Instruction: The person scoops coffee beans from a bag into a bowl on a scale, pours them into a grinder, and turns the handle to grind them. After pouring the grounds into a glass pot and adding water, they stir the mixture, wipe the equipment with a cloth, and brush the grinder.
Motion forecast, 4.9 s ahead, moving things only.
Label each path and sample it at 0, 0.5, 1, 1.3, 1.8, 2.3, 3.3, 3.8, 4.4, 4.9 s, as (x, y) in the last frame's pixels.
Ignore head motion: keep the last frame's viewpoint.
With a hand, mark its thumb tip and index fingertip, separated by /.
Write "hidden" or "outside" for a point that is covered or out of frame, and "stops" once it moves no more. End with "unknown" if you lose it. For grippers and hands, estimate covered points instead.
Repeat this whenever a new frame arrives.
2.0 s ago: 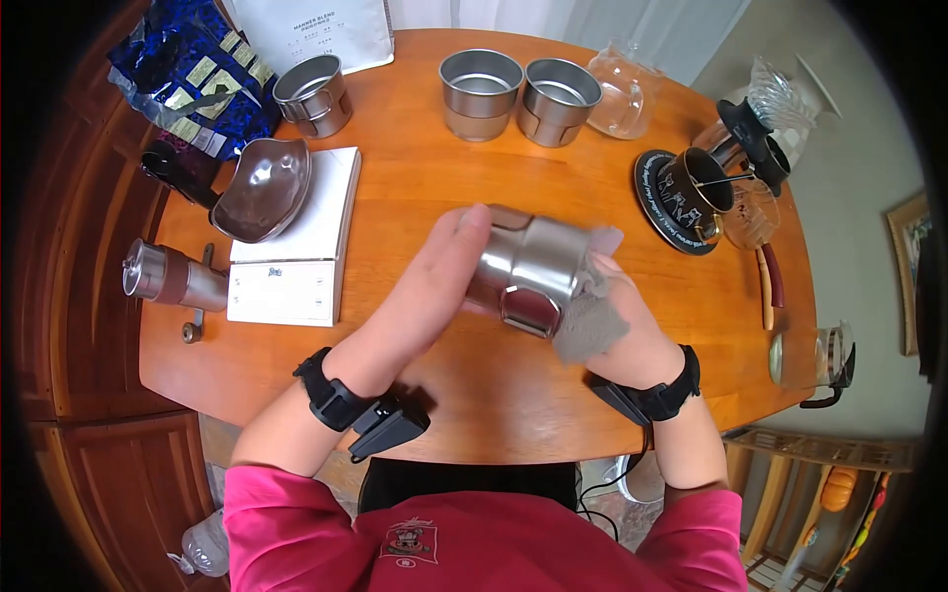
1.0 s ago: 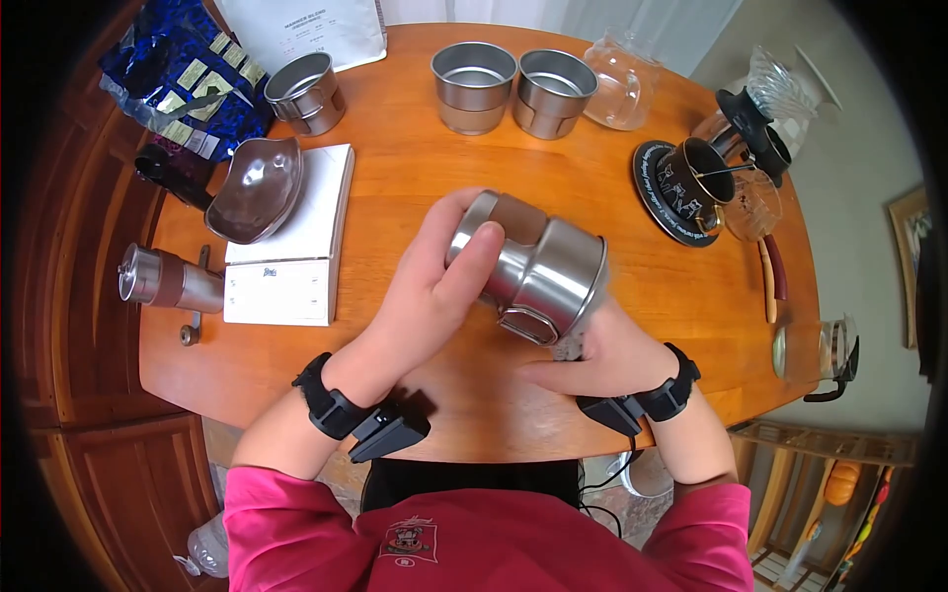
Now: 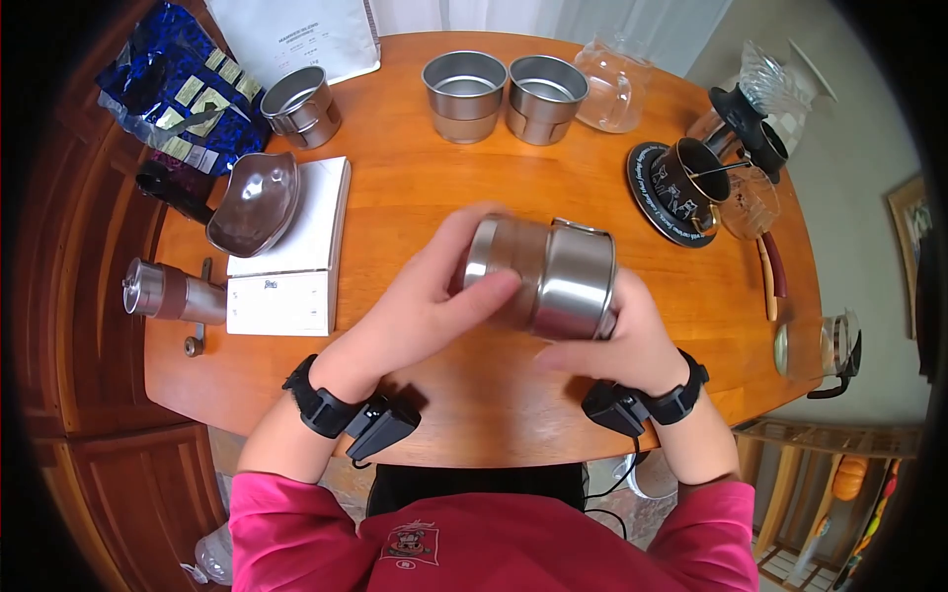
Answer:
steel cup with folding handles and brown sleeve: (541, 275) (527, 269) (550, 272) (561, 280) (532, 277) (535, 301) (519, 243) (515, 241) (502, 234) (505, 238)
mauve and grey cloth: (609, 318) (589, 288) (608, 323) (620, 348) (615, 276) (645, 239) (617, 256) (624, 234) (589, 255) (613, 228)
left hand: (510, 274)/(512, 224) (471, 226)/(503, 230) (516, 305)/(518, 196) (515, 327)/(536, 210) (497, 254)/(504, 224) (536, 345)/(531, 268) (497, 252)/(510, 229) (492, 245)/(511, 229) (494, 242)/(507, 227) (497, 247)/(510, 236)
right hand: (549, 355)/(532, 276) (535, 340)/(533, 286) (533, 359)/(526, 251) (597, 321)/(553, 231) (561, 335)/(553, 253) (670, 221)/(666, 190) (629, 236)/(614, 202) (700, 198)/(622, 168) (592, 256)/(571, 225) (579, 302)/(579, 239)

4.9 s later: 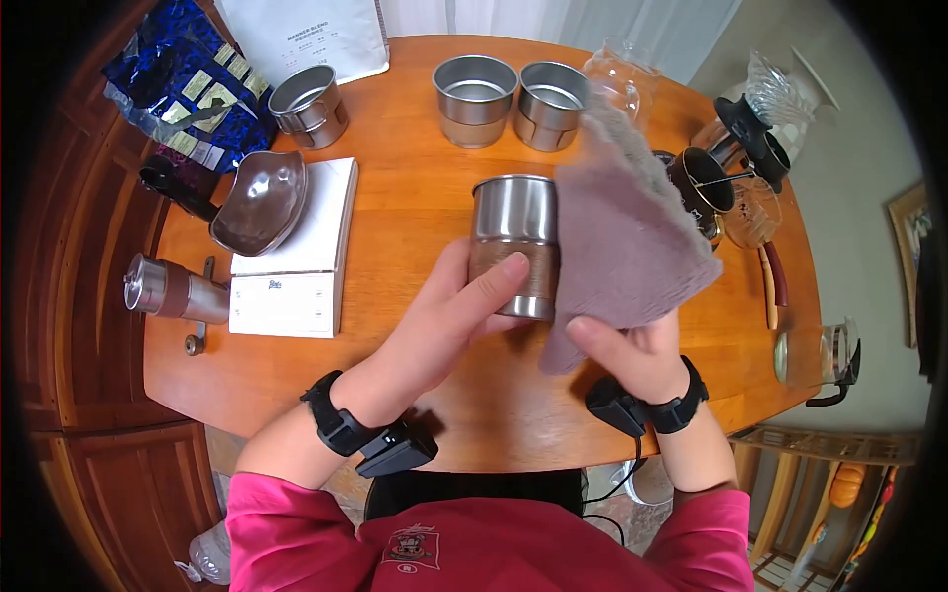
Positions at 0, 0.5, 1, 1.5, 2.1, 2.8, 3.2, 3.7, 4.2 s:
steel cup with folding handles and brown sleeve: (515, 244) (535, 265) (557, 289) (530, 242) (588, 289) (513, 237) (568, 310) (500, 242) (514, 237)
mauve and grey cloth: (625, 237) (544, 287) (640, 248) (648, 236) (636, 212) (638, 259) (632, 217) (588, 333) (611, 247)
left hand: (510, 253)/(520, 242) (541, 341)/(547, 280) (524, 266)/(563, 276) (484, 237)/(551, 232) (555, 372)/(538, 213) (544, 310)/(489, 204) (555, 395)/(560, 245) (535, 337)/(481, 218) (524, 303)/(466, 194)
right hand: (590, 309)/(591, 247) (542, 372)/(528, 342) (592, 328)/(586, 275) (608, 291)/(598, 240) (648, 236)/(613, 199) (585, 309)/(585, 257) (639, 250)/(610, 200) (594, 273)/(556, 234) (611, 251)/(577, 214)

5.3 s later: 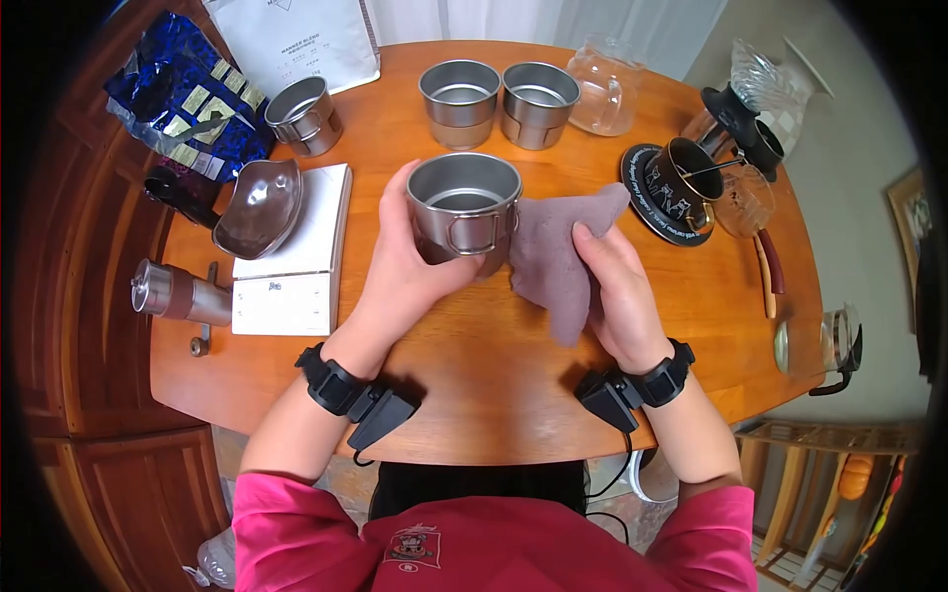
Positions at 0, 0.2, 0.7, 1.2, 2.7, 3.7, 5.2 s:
steel cup with folding handles and brown sleeve: (465, 210) (456, 208) (427, 190) (402, 155) (373, 112) stops
steel cup with tan sleeve: (459, 104) (459, 104) (459, 104) (459, 104) (459, 104) (458, 108) (527, 295)
mauve and grey cloth: (560, 255) (554, 256) (549, 258) (549, 257) (554, 254) (554, 254) (573, 373)
left hand: (477, 255)/(421, 164) (464, 251)/(409, 165) (459, 233)/(376, 158) (414, 192)/(341, 139) (439, 112)/(405, 44) (495, 138)/(426, 116) (517, 335)/(500, 219)
right hand: (588, 222)/(555, 212) (575, 231)/(544, 222) (576, 233)/(539, 228) (582, 232)/(546, 222) (591, 224)/(556, 218) (590, 224)/(556, 213) (541, 308)/(514, 281)

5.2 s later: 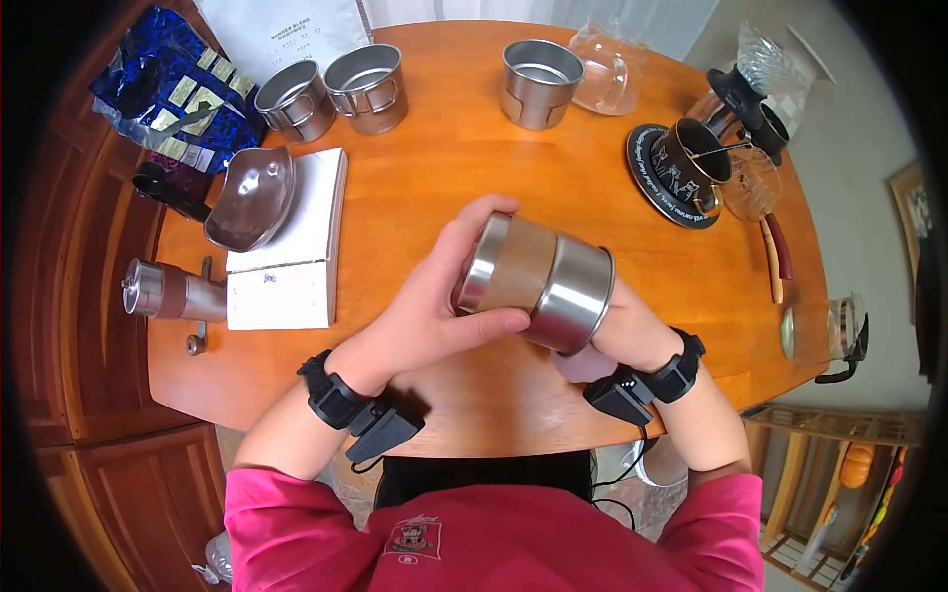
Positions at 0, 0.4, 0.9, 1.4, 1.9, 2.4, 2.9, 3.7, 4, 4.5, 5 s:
steel cup with tan sleeve: (536, 281) (537, 258) (536, 278) (544, 273) (533, 224) (544, 245) (526, 265) (536, 229) (513, 233) (531, 277) (538, 237)
mauve and grey cloth: (585, 363) (608, 322) (586, 359) (601, 348) (614, 277) (594, 325) (598, 266) (601, 301) (598, 260) (600, 278) (601, 295)
left hand: (526, 324)/(505, 201) (525, 314)/(499, 193) (486, 250)/(498, 207) (466, 237)/(496, 227) (501, 275)/(479, 175) (498, 289)/(497, 182) (472, 237)/(494, 240) (487, 290)/(504, 201) (488, 272)/(463, 165) (507, 279)/(494, 205) (499, 297)/(505, 199)
right hand: (551, 294)/(522, 266) (599, 234)/(550, 211) (554, 282)/(518, 249) (581, 269)/(541, 239) (632, 198)/(583, 186) (596, 291)/(554, 208) (535, 325)/(537, 240) (616, 242)/(569, 193) (570, 287)/(558, 216) (538, 355)/(510, 251) (620, 225)/(576, 189)

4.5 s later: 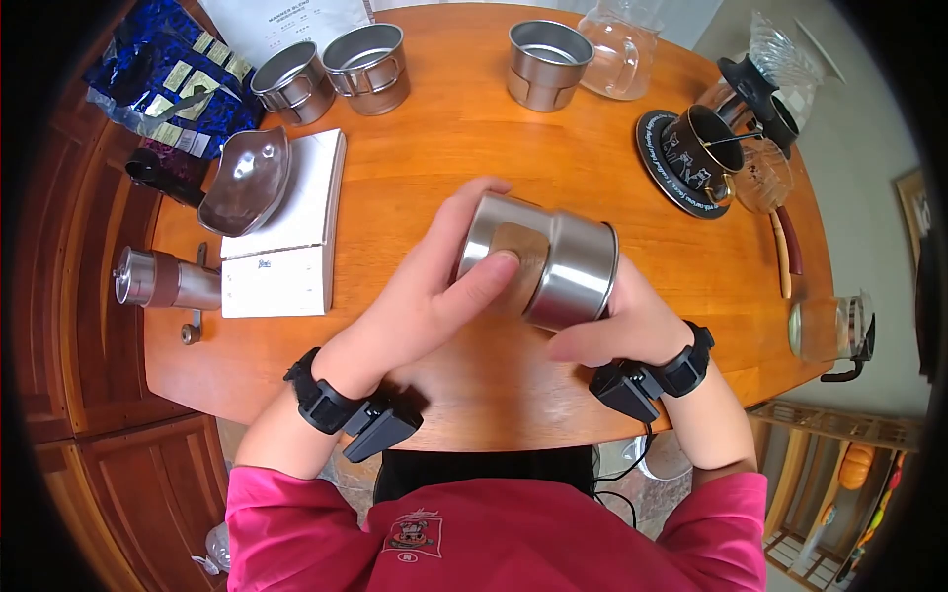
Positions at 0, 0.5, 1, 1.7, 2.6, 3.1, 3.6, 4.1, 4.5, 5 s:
steel cup with tan sleeve: (539, 262) (545, 220) (545, 240) (484, 148) (487, 203) (488, 202) (533, 208) (491, 224) stops
mauve and grey cloth: (613, 265) (614, 283) (629, 195) (509, 233) (600, 164) (620, 173) (617, 148) (599, 168) (580, 151) (562, 322)
left hand: (513, 264)/(500, 185) (504, 283)/(512, 177) (512, 268)/(511, 215) (452, 224)/(497, 187) (479, 244)/(470, 168) (486, 254)/(419, 140) (478, 233)/(440, 143) (517, 282)/(470, 168) (505, 305)/(469, 177) (519, 287)/(449, 148)
right hand: (546, 347)/(517, 234) (635, 209)/(587, 169) (643, 189)/(612, 156) (554, 305)/(501, 280) (615, 215)/(583, 162) (604, 238)/(573, 173) (619, 192)/(572, 162) (618, 213)/(578, 157) (611, 202)/(546, 180) (601, 202)/(535, 194)

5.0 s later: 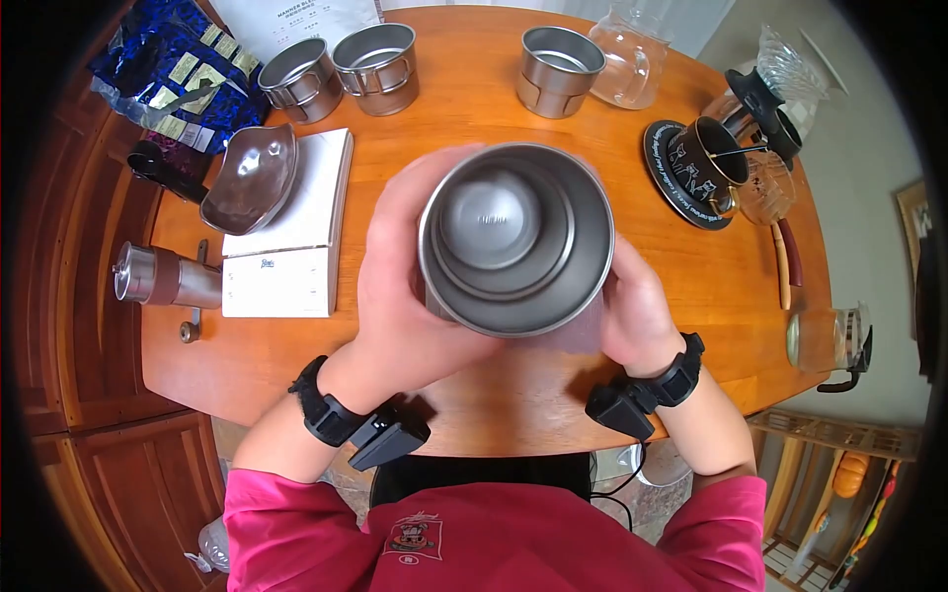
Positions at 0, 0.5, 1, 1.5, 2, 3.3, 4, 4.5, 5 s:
steel cup with tan sleeve: (515, 240) (496, 196) (479, 128) (479, 64) (469, 58) stops
steel cup with tan sleeve: (560, 71) (560, 71) (560, 71) (560, 71) (560, 71) (572, 113) (516, 235) (519, 244) (501, 250)
mauve and grey cloth: (570, 332) (573, 242) (604, 232) (620, 228) (615, 218) (630, 202) (601, 190) (604, 233) (576, 255)
left hand: (531, 296)/(470, 155) (526, 279)/(437, 149) (512, 162)/(439, 103) (513, 86)/(439, 59) (491, 85)/(435, 75) (603, 156)/(551, 112) (523, 286)/(484, 177) (513, 264)/(480, 177) (471, 218)/(480, 189)
right hand: (612, 213)/(547, 203) (620, 201)/(566, 177) (674, 177)/(632, 161) (688, 177)/(648, 167) (681, 174)/(652, 163) (689, 172)/(660, 158) (626, 251)/(591, 223) (607, 245)/(561, 222) (547, 330)/(543, 265)

